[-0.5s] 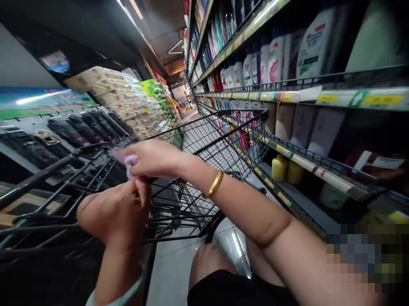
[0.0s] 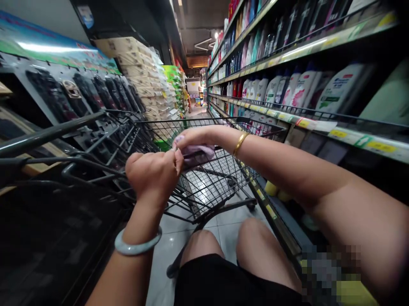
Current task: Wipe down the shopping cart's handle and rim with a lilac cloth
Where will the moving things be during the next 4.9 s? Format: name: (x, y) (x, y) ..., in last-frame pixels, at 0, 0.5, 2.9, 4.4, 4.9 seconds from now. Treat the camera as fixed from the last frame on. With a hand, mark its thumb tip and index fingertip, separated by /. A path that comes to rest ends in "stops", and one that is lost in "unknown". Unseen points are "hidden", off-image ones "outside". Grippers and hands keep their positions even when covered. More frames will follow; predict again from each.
lilac cloth: (195, 153) hidden hidden (261, 157) (266, 160)
black wire shopping cart: (173, 166) (165, 169) (166, 174) (184, 172) (186, 170)
left hand: (177, 152)/(170, 166) (174, 154)/(169, 168) (204, 155)/(204, 160) (232, 149)/(220, 159) (246, 148)/(233, 159)

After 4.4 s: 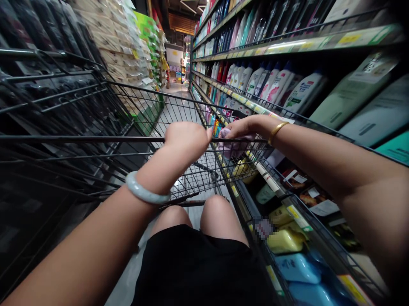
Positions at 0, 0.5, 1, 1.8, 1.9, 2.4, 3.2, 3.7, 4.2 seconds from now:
lilac cloth: (233, 143) (237, 146) (233, 141) (227, 170) (222, 170) (210, 164) (199, 160) (191, 166) (207, 172)
black wire shopping cart: (157, 149) (159, 147) (156, 148) (177, 146) (178, 147) (179, 142) (182, 134) (176, 133) (180, 133)
left hand: (210, 130)/(196, 140) (223, 131)/(209, 142) (218, 134)/(209, 143) (216, 131)/(201, 143) (216, 130)/(200, 141) (215, 127)/(196, 138) (199, 118)/(185, 126) (194, 117)/(183, 125) (226, 129)/(220, 138)
right hand: (224, 147)/(229, 145) (230, 146)/(233, 144) (221, 143)/(220, 138) (223, 170)/(221, 166) (219, 173)/(216, 168) (207, 167)/(203, 164) (197, 169)/(194, 166) (187, 174)/(182, 169) (206, 174)/(201, 170)

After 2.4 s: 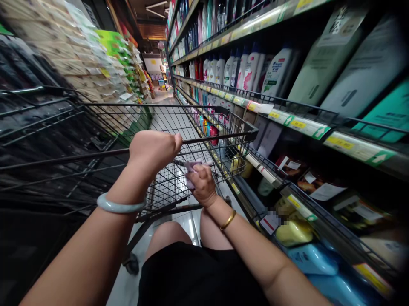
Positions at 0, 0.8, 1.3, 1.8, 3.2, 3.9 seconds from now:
lilac cloth: (192, 173) (181, 170) (175, 178) (193, 180) (209, 188) (218, 177)
black wire shopping cart: (144, 160) (151, 149) (144, 149) (145, 149) (153, 153) (152, 154)
left hand: (180, 134)/(167, 149) (163, 128)/(155, 138) (158, 128)/(153, 138) (196, 133)/(194, 143) (217, 156)/(211, 163) (202, 169)/(198, 178)
right hand: (189, 177)/(184, 174) (181, 181)/(178, 177) (172, 188)/(167, 183) (192, 183)/(186, 180) (205, 198)/(200, 196) (219, 179)/(220, 175)

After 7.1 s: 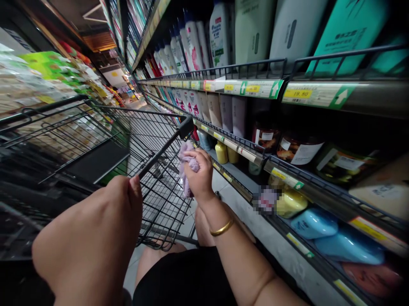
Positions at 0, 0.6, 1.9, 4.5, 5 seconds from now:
lilac cloth: (188, 165) (191, 174) (168, 192) (177, 179) (173, 181)
black wire shopping cart: hidden (109, 181) (113, 169) hidden hidden
right hand: (191, 163)/(187, 156) (191, 168)/(191, 162) (166, 188)/(167, 181) (177, 176)/(174, 173) (175, 176)/(172, 173)

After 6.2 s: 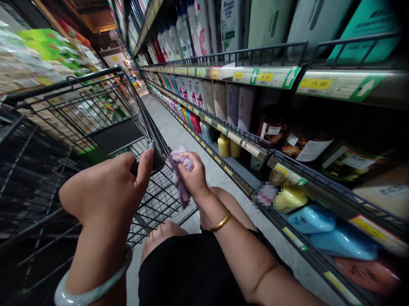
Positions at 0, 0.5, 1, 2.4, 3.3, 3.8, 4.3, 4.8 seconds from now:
lilac cloth: (181, 170) (179, 177) (177, 178) (176, 177) (178, 183) (174, 187) (167, 182) (166, 179)
black wire shopping cart: (102, 166) (89, 173) (86, 176) (91, 172) (91, 170) (99, 168) (98, 166) (104, 162)
left hand: (149, 154)/(130, 181) (139, 166)/(120, 196) (137, 173)/(116, 206) (134, 159)/(120, 184) (131, 155)/(124, 176) (118, 154)/(118, 174) (115, 158)/(108, 179) (113, 168)/(99, 189)
right hand: (179, 165)/(177, 161) (178, 167)/(175, 162) (177, 167)/(176, 162) (174, 171)/(171, 166) (177, 174)/(174, 169) (172, 178)/(170, 172) (166, 176)/(162, 172) (164, 175)/(158, 171)

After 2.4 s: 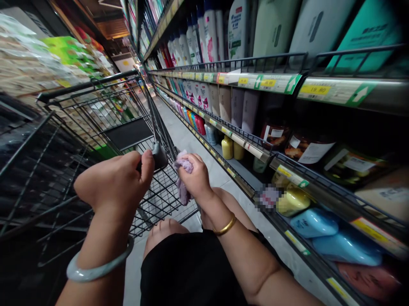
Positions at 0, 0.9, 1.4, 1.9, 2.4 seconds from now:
lilac cloth: (183, 173) (184, 179) (180, 182) (174, 177) (173, 174)
black wire shopping cart: (112, 162) (111, 160) (116, 160) (116, 158) (121, 154)
left hand: (147, 152)/(134, 174) (145, 148)/(137, 168) (133, 148)/(132, 166) (131, 152)/(124, 170) (128, 160)/(116, 178)
right hand: (181, 167)/(178, 162) (183, 171)/(180, 166) (178, 174)/(176, 169) (173, 172)/(169, 167) (171, 170)/(166, 166)

